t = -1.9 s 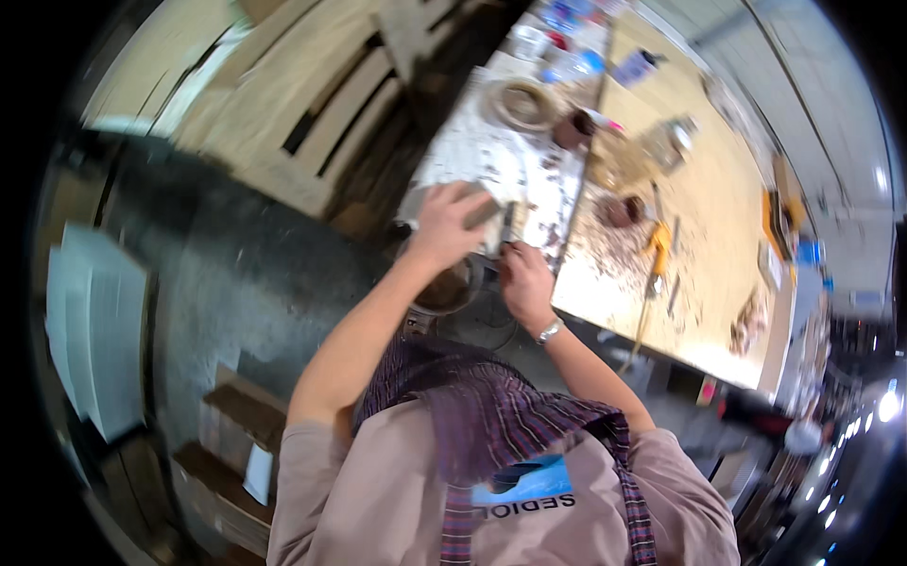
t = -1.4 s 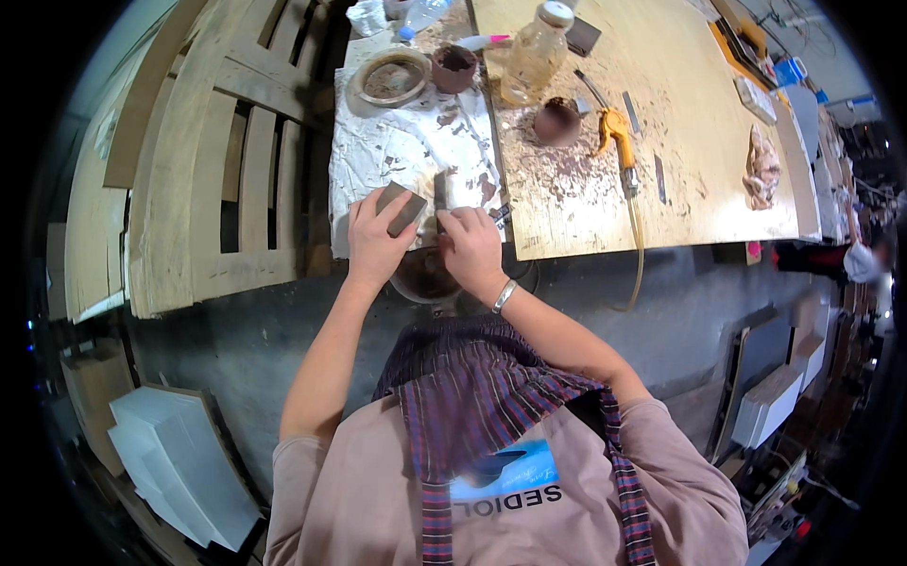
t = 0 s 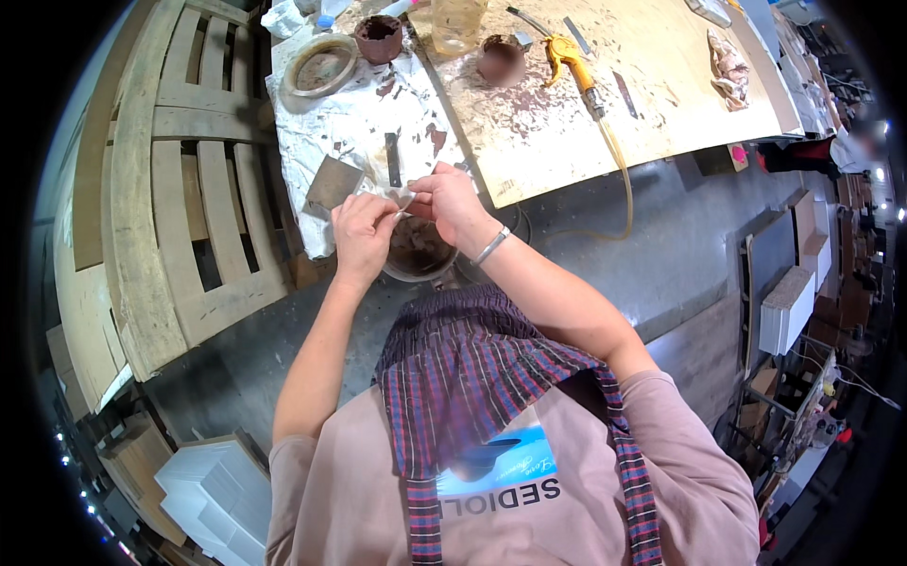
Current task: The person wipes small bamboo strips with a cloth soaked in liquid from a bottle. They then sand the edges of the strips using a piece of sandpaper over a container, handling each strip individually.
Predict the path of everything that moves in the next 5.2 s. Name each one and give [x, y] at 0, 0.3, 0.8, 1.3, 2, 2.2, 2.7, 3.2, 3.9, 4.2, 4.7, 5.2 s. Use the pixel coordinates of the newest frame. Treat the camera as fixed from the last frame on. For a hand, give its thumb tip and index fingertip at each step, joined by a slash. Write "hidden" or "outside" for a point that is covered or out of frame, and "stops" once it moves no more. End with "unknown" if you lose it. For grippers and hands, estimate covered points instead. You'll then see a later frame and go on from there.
gray-brown sanding block: [333, 185] [340, 180] [385, 162] [381, 150] [374, 166] [370, 151] [358, 136] [367, 162] [353, 137] [335, 158] [343, 166] [358, 158]
dark gray thin strip: [393, 158] [393, 158] [399, 151] [400, 176] [392, 161] [396, 165] [386, 168] [390, 162] [387, 166] [387, 158] [399, 154] [388, 173]
left hand: [394, 216]/[389, 213] [363, 198]/[350, 169] [393, 184]/[399, 158] [387, 172]/[390, 147] [381, 179]/[383, 155] [380, 174]/[384, 151] [370, 160]/[372, 137] [374, 177]/[376, 153] [366, 162]/[367, 142] [348, 174]/[342, 148] [356, 183]/[348, 158] [368, 183]/[370, 153]
right hand: [411, 181]/[416, 174] [443, 188]/[449, 178] [416, 217]/[418, 192] [407, 217]/[414, 194] [404, 219]/[407, 196] [405, 217]/[412, 205] [402, 224]/[404, 205] [402, 220]/[407, 205] [402, 217]/[410, 207] [400, 193]/[404, 187] [412, 171]/[412, 170] [406, 201]/[405, 194]

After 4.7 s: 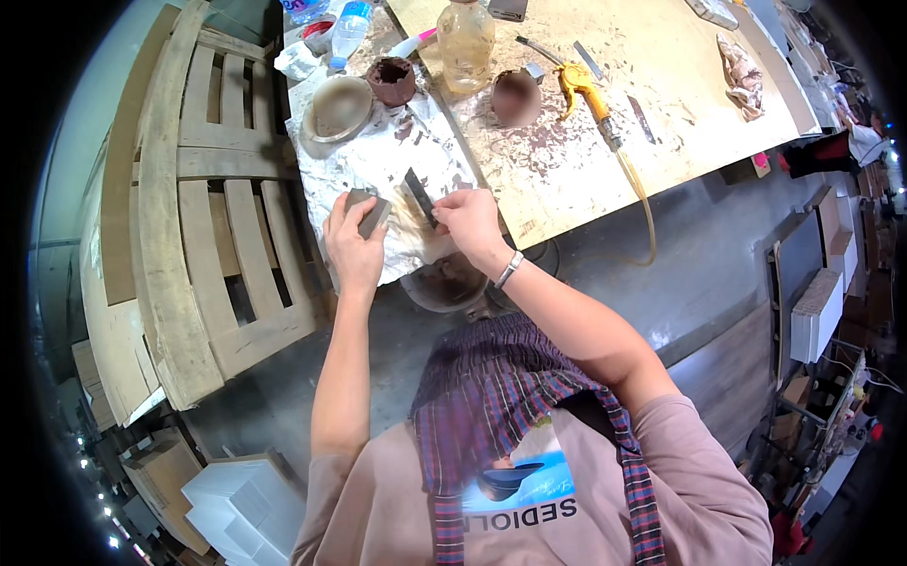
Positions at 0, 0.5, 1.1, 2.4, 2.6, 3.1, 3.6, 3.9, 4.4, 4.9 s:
gray-brown sanding block: [367, 211] [381, 205] [375, 197] [348, 209] [367, 211] [357, 217] [374, 217] [382, 202] [376, 195] [389, 223]
dark gray thin strip: [421, 197] [411, 217] [406, 218] hidden hidden hidden [411, 212] [411, 218] [407, 221] [410, 211]
left hand: [381, 227]/[371, 203] [393, 227]/[393, 199] [388, 219]/[390, 195] [389, 225]/[373, 202] [388, 227]/[379, 206] [381, 218]/[377, 195] [391, 235]/[386, 210] [395, 220]/[392, 196] [389, 210]/[385, 190] [404, 240]/[401, 220]
right hand: [435, 214]/[435, 212] [430, 243]/[429, 237] [427, 260]/[425, 253] [377, 249]/[378, 235] [386, 255]/[390, 249] [408, 265]/[411, 261] [430, 268]/[431, 262] [429, 266]/[432, 260] [423, 271]/[427, 263] [431, 267]/[434, 260]

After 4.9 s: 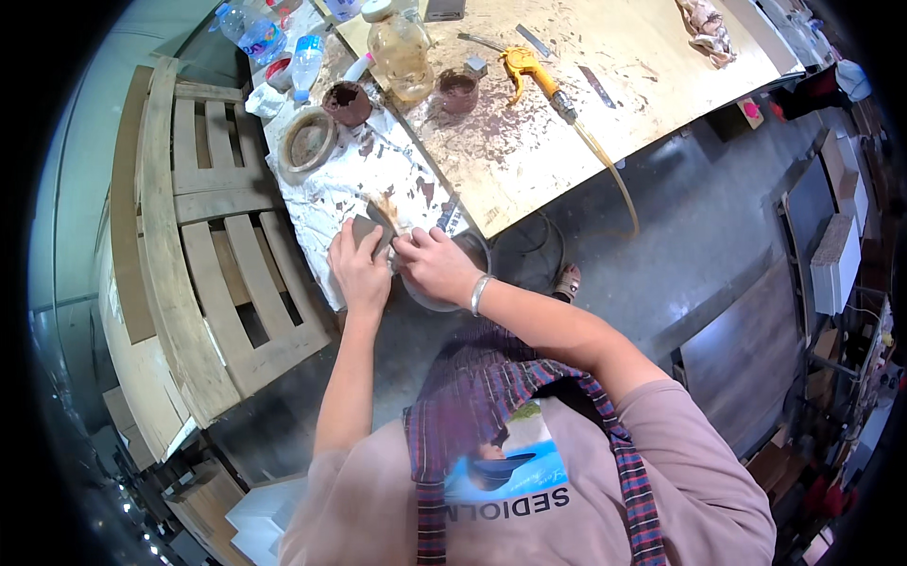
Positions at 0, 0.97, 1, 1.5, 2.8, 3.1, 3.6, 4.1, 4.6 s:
gray-brown sanding block: [368, 235] [361, 218] [361, 212] [372, 232] [360, 222] [319, 209] stops
dark gray thin strip: [383, 221] [384, 229] [384, 232] [384, 221] [384, 228] [382, 228] [381, 231] [380, 241] [400, 269]
left hand: [383, 249]/[377, 231] [377, 232]/[370, 214] [373, 224]/[367, 206] [385, 248]/[379, 228] [374, 239]/[370, 219] [347, 231]/[328, 207] [398, 246]/[370, 227] [389, 268]/[369, 247] [398, 259]/[392, 253]
right hand: [410, 270]/[413, 263] [407, 273]/[410, 266] [406, 273]/[409, 265] [409, 271]/[413, 265] [406, 272]/[408, 264] [411, 269]/[400, 249] [433, 261]/[418, 248] [405, 261]/[403, 251] [413, 285]/[414, 294]

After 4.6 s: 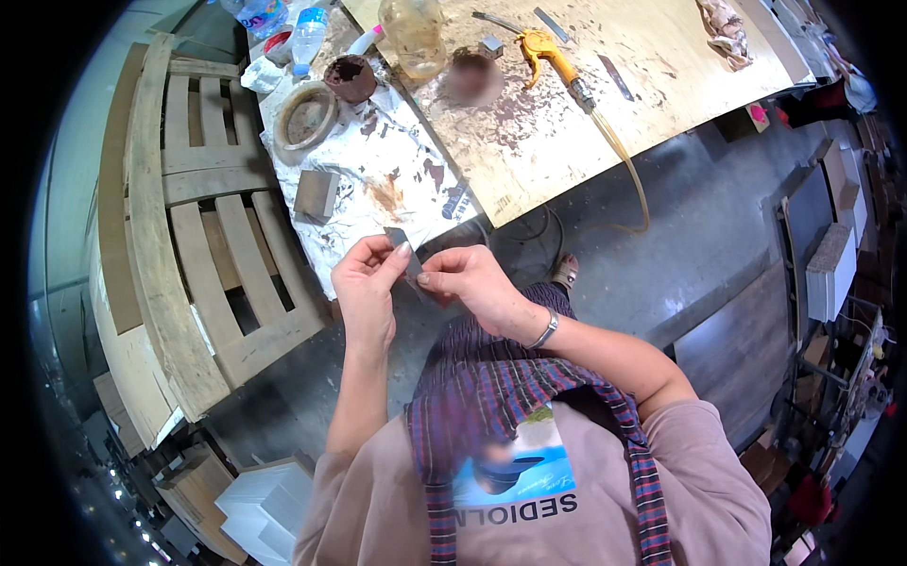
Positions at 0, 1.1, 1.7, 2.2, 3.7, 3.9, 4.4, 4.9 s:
gray-brown sanding block: [316, 195] [400, 200] [352, 206] [342, 216] stops
dark gray thin strip: [407, 256] [431, 218] [432, 230] [494, 265] [700, 198] [692, 187] [684, 172] [637, 179]
reddish-brown thin strip: [616, 78] [616, 78] [616, 78] [616, 78] [621, 70] [623, 68] [657, 93] [628, 148]
left hand: [404, 246]/[398, 238] [412, 219]/[407, 185] [372, 212]/[357, 184] [496, 247]/[496, 246] [592, 86]/[582, 79] [592, 85]/[586, 78] [622, 101]/[622, 97] [600, 168]/[600, 165]
right hand: [420, 274]/[420, 283] [432, 233]/[432, 254] [439, 249]/[437, 268] [497, 281]/[484, 283] [702, 200]/[697, 203] [694, 189]/[689, 193] [685, 175]/[679, 179] [637, 190]/[630, 186]

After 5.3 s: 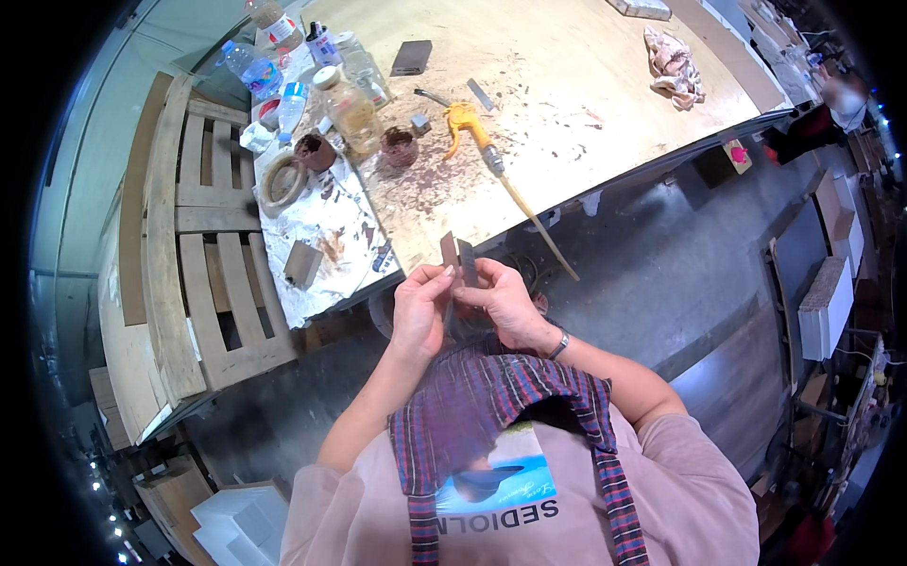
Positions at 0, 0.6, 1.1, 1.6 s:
dark gray thin strip: [469, 267] [475, 277] [525, 233] [549, 154]
reddish-brown thin strip: [451, 259] [440, 278] [435, 211] [362, 192]
left hand: [446, 271]/[447, 271] [449, 312]/[448, 312] [424, 258]/[425, 254] [318, 212]/[319, 208]
right hand: [456, 287]/[457, 274] [454, 296]/[465, 281] [526, 236]/[512, 230] [553, 162]/[544, 154]

